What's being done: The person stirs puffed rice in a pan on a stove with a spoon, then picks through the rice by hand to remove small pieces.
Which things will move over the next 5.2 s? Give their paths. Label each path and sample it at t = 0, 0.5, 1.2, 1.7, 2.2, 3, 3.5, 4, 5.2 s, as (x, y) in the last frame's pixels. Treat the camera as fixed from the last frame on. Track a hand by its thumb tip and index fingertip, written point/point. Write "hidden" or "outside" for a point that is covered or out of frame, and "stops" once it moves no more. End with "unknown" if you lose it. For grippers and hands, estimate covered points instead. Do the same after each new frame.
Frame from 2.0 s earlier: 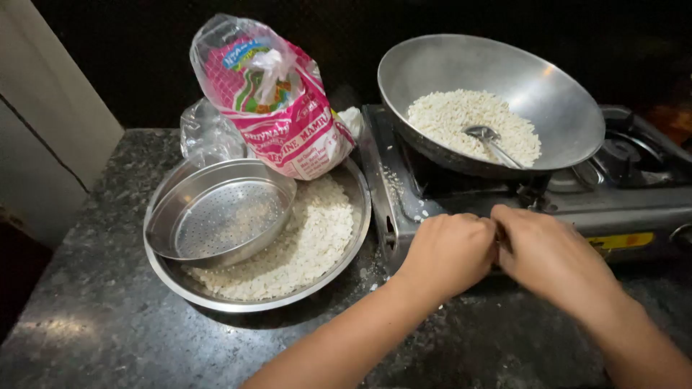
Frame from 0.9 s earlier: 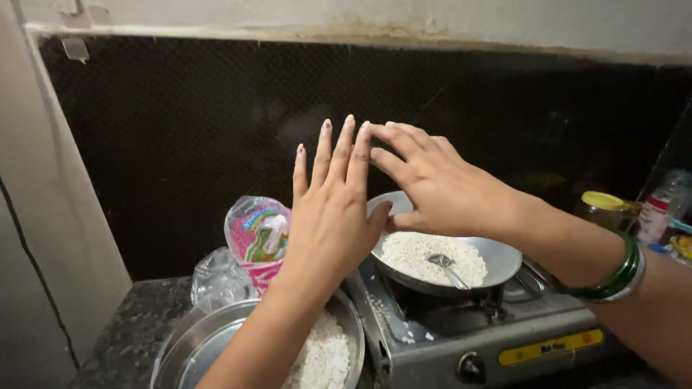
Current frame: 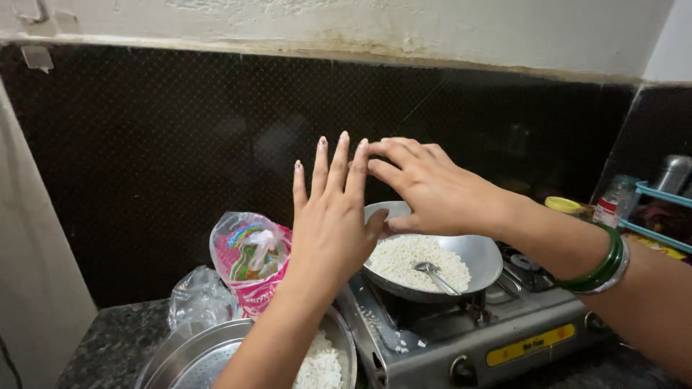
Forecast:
steel spatula spoon: (437, 278) (437, 278) (439, 283) (456, 251) (451, 227) (449, 224) (423, 258) (445, 236) (439, 248)
left hand: (382, 216)/(359, 144) (406, 241)/(394, 185) (422, 265)/(415, 221) (417, 252)/(403, 210) (420, 240)/(400, 206) (399, 239)/(383, 211) (393, 252)/(381, 235) (408, 270)/(407, 270) (395, 238)/(395, 237)
right hand: (385, 231)/(366, 161) (409, 254)/(392, 200) (431, 292)/(423, 272) (472, 255)/(459, 253) (462, 231)/(455, 230) (469, 227)/(460, 221) (425, 256)/(434, 269) (449, 235)/(455, 248) (447, 252)/(448, 248)

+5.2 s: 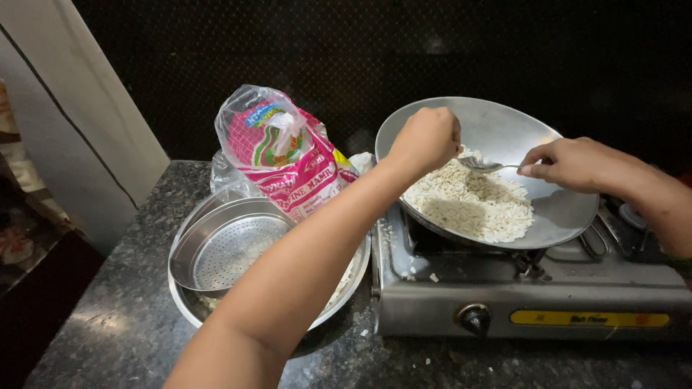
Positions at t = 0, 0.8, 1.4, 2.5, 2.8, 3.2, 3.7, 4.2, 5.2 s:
steel spatula spoon: (512, 166) (514, 153) (551, 148) (549, 195) (531, 146) (466, 144) (503, 159) (528, 156) (523, 176)
left hand: (453, 145)/(454, 143) (428, 149)/(442, 147) (414, 143)/(429, 131) (415, 149)/(426, 139) (413, 149)/(424, 141) (398, 133)/(414, 121) (405, 135)/(419, 122) stops
right hand: (523, 173)/(529, 169) (531, 159)/(524, 151) (571, 151)/(563, 140) (576, 190)/(580, 180) (546, 152)/(547, 147) (470, 150)/(456, 148) (499, 163)/(482, 160) (538, 165)/(526, 158) (526, 177)/(529, 169)

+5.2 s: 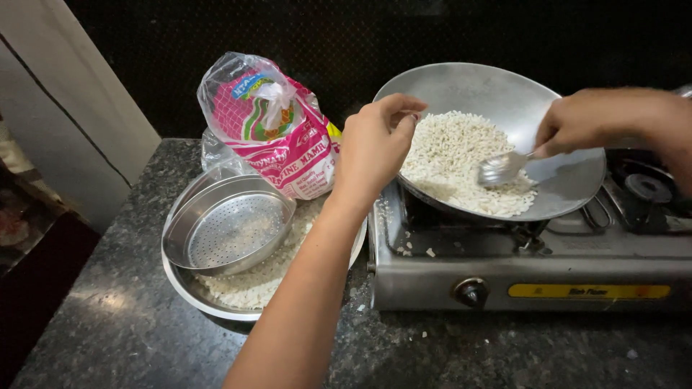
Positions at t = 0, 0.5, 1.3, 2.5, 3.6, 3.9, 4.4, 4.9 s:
steel spatula spoon: (530, 157) (493, 110) (499, 139) (498, 132) (469, 119) (500, 103) (504, 136) (523, 172)
right hand: (533, 157)/(537, 148) (495, 119)/(494, 121) (500, 145)/(485, 140) (498, 136)/(496, 148) (464, 128)/(453, 125) (506, 112)/(489, 107) (509, 147)/(498, 141) (522, 179)/(522, 176)

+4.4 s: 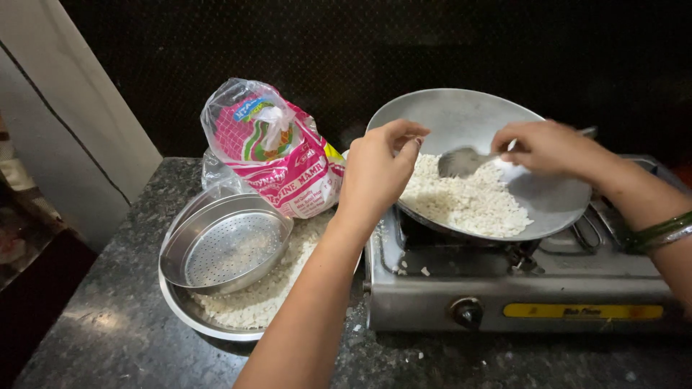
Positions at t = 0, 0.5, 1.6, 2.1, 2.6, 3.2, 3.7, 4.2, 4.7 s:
steel spatula spoon: (497, 155) (517, 190) (532, 196) (523, 148) (466, 138) (491, 158) (545, 172) (474, 172) (489, 189)
left hand: (414, 141)/(424, 130) (411, 141)/(424, 128) (411, 140)/(422, 128) (406, 143)/(416, 130) (400, 142)/(409, 130) (414, 140)/(421, 130) (413, 140)/(424, 129) stops
right hand: (503, 165)/(492, 159) (517, 196)/(516, 193) (539, 185)/(553, 187) (523, 143)/(524, 142) (472, 143)/(458, 141) (497, 167)/(487, 159) (533, 187)/(536, 179) (477, 171)/(477, 182) (506, 189)/(502, 183)

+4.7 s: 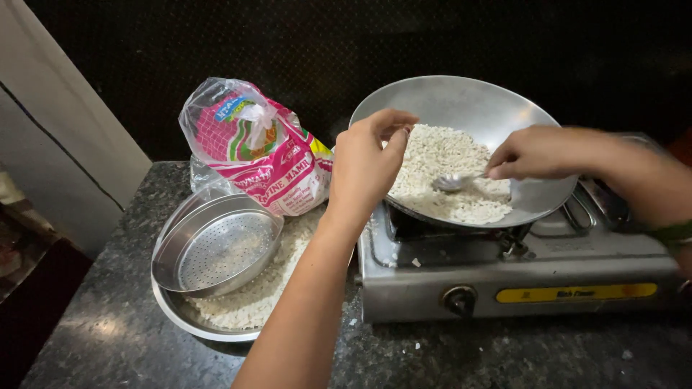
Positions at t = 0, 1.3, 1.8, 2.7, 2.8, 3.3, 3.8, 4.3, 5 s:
steel spatula spoon: (480, 176) (507, 136) (454, 164) (507, 151) (494, 145) (497, 112) (479, 119) (472, 150) (453, 182)
right hand: (497, 175)/(493, 169) (514, 147)/(508, 135) (458, 165)/(461, 181) (512, 153)/(509, 153) (493, 149)/(487, 144) (504, 128)/(496, 117) (501, 123)/(489, 111) (488, 153)/(473, 146) (455, 184)/(459, 194)

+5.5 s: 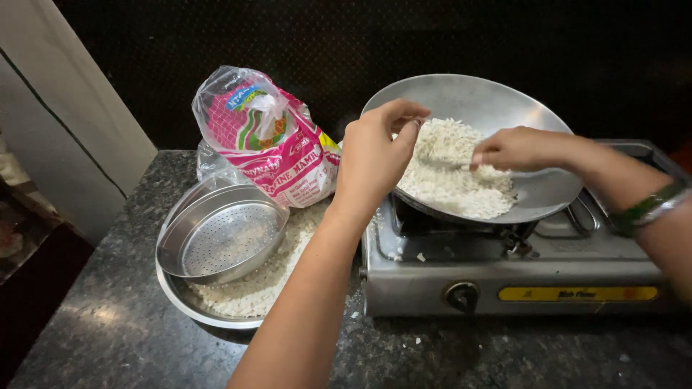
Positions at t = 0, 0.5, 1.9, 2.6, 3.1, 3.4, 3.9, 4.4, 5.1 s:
steel spatula spoon: (469, 164) (536, 146) (526, 136) (505, 130) (494, 137) (497, 137) (495, 137) (503, 140) (508, 141)
left hand: (410, 122)/(422, 110) (412, 126)/(422, 114) (443, 131)/(448, 131) (459, 135)/(459, 133) (472, 147)/(462, 161) (463, 144)/(461, 153) (462, 144)/(455, 146) (449, 152)/(450, 138) (448, 151)/(456, 143)
right hand: (474, 162)/(473, 168) (536, 152)/(537, 145) (538, 151)/(539, 137) (492, 152)/(479, 132) (470, 157)/(472, 148) (473, 153)/(475, 146) (472, 151)/(471, 141) (478, 150)/(481, 144) (480, 156)/(480, 142)

